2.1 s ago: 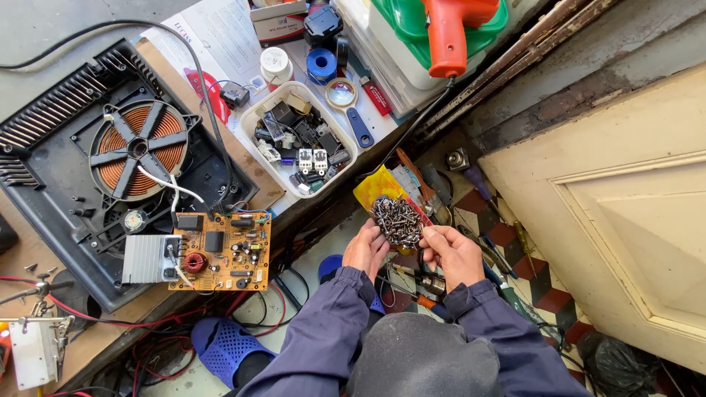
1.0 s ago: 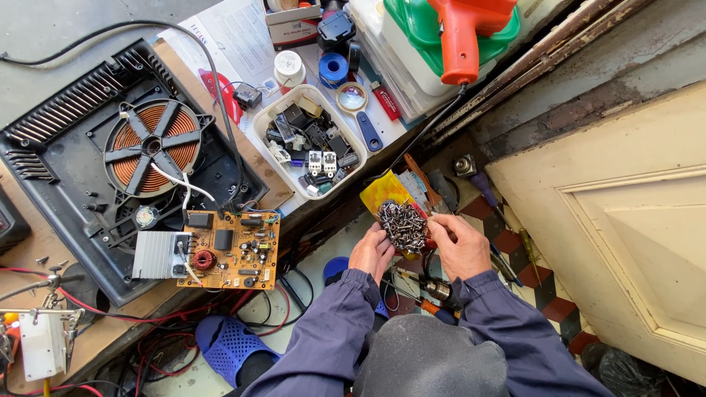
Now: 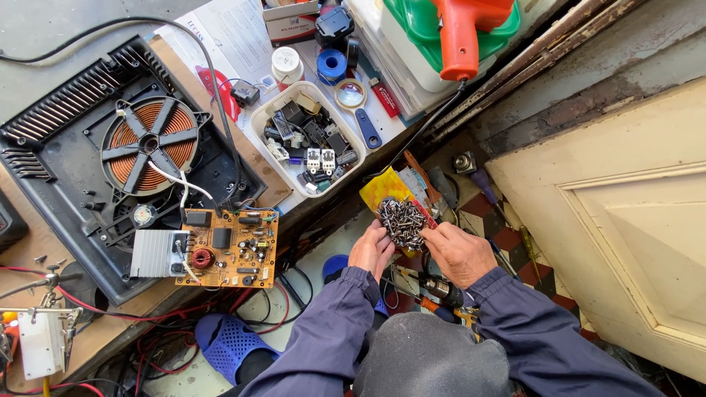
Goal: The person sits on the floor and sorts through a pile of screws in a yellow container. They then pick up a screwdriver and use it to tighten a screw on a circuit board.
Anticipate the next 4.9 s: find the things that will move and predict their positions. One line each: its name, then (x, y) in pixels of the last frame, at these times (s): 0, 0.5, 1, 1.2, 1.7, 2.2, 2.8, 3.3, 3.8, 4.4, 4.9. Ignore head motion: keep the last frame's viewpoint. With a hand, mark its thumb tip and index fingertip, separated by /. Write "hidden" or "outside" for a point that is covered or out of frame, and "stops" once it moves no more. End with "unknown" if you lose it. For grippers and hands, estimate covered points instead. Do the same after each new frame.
clump of metal screws: (402, 222) (405, 220) (406, 221) (405, 221) (404, 222) (402, 223) (402, 222) (405, 221) (413, 219) stops
left hand: (388, 227)/(380, 217) (387, 227)/(381, 218) (387, 227)/(381, 218) (387, 227)/(381, 218) (388, 228)/(381, 219) (387, 230)/(379, 220) (390, 230)/(382, 221) (393, 230)/(383, 219) (398, 231)/(388, 217) (399, 241)/(392, 222) (406, 247)/(400, 225)
right hand: (427, 237)/(422, 233) (429, 240)/(427, 235) (437, 234)/(436, 229) (437, 232)/(435, 227) (434, 232)/(435, 227) (429, 234)/(434, 227) (424, 224)/(425, 219) (425, 222)/(431, 214) (443, 224)/(441, 226) (443, 222)/(442, 227) (441, 219)/(441, 221)

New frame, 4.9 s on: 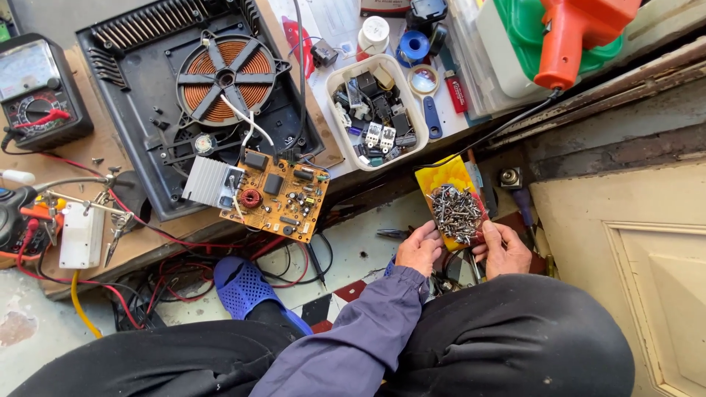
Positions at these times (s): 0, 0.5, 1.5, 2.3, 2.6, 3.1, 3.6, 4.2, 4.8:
left hand: (436, 244)/(434, 222) (439, 244)/(440, 227) (445, 248)/(445, 241) (462, 250)/(462, 246) (462, 252)/(461, 245) (460, 249)/(461, 244) (457, 243)/(463, 244) (463, 240)/(459, 242) (460, 238)/(467, 242)

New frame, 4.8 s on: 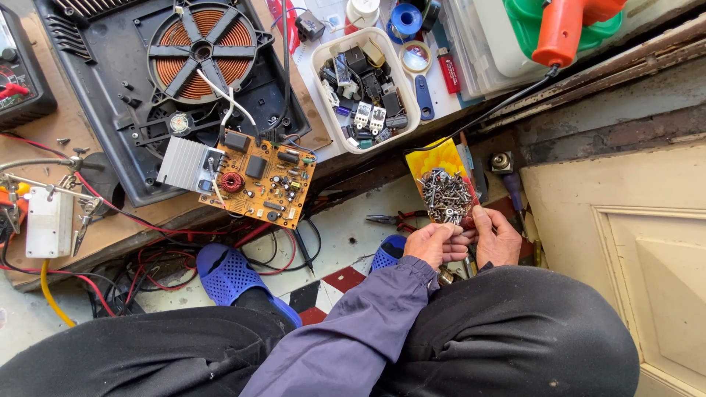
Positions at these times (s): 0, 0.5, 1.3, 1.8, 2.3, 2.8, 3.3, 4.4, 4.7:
yellow and red container: (441, 184) (443, 184) (446, 182) (447, 184) (452, 182) (456, 183) (450, 184) (435, 182) (426, 184)
clump of metal screws: (446, 195) (447, 195) (450, 196) (452, 198) (458, 197) (461, 195) (455, 195) (439, 196) (430, 199)
left hand: (453, 226)/(460, 230) (451, 223)/(462, 229) (458, 226)/(455, 232) (423, 193)/(419, 181) (433, 188)/(435, 176) (443, 191)/(440, 177) (437, 195)/(432, 176) (422, 201)/(404, 187) (448, 193)/(392, 176)
right hand: (479, 208)/(476, 211) (480, 209)/(479, 211) (482, 208)/(476, 213) (483, 209)/(478, 212) (487, 210)/(482, 213) (487, 206)/(484, 211) (484, 202)/(481, 212) (466, 209)/(462, 211) (460, 214)/(452, 219)

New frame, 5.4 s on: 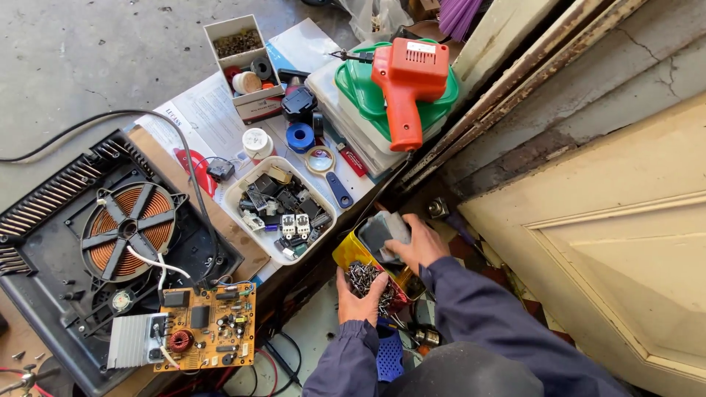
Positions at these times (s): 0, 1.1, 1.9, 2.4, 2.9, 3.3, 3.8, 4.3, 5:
yellow and red container: (366, 272) (367, 271) (381, 261) (384, 257) stops
clump of metal screws: (368, 285) (373, 288) (385, 277) (386, 271) stops
left hand: (383, 273)/(335, 269) (362, 292)/(346, 270) (373, 292)/(362, 261) (357, 286)/(356, 269) (384, 292)/(381, 276) (385, 295)/(384, 280) (389, 295)/(384, 286) (393, 291)/(388, 285) (392, 291)/(390, 287)
right hand: (387, 244)/(404, 220) (391, 284)/(391, 257) (413, 269)/(406, 255) (414, 265)/(407, 254) (417, 261)/(411, 251) stops

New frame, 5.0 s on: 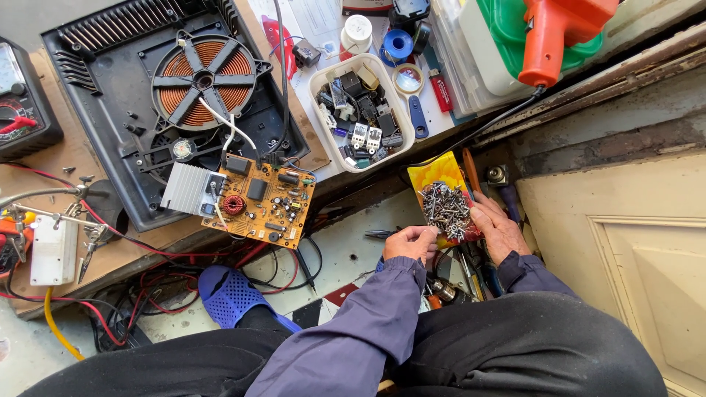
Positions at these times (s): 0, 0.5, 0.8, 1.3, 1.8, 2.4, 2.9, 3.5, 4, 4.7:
left hand: (437, 233)/(435, 230) (438, 234)/(437, 229) (441, 231)/(436, 230) (447, 238)/(444, 224) (454, 244)/(450, 239) (460, 242)/(451, 221) (458, 232)/(453, 219) (441, 211)/(436, 201) (439, 214)/(435, 204) (439, 218)/(434, 204)

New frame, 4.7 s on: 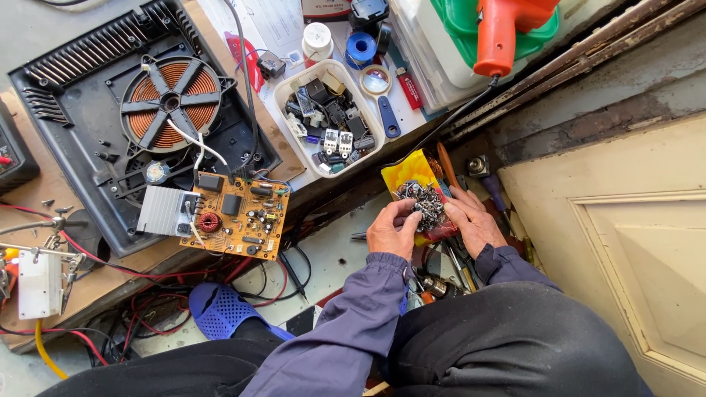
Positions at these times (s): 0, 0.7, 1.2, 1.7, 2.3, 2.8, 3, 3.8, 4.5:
left hand: (419, 215)/(413, 202) (413, 211)/(410, 200) (395, 218)/(395, 203) (429, 246)/(425, 231) (434, 236)/(432, 237) (428, 245)/(426, 242) (421, 243)/(415, 239) (423, 220)/(411, 192) (436, 220)/(425, 213)

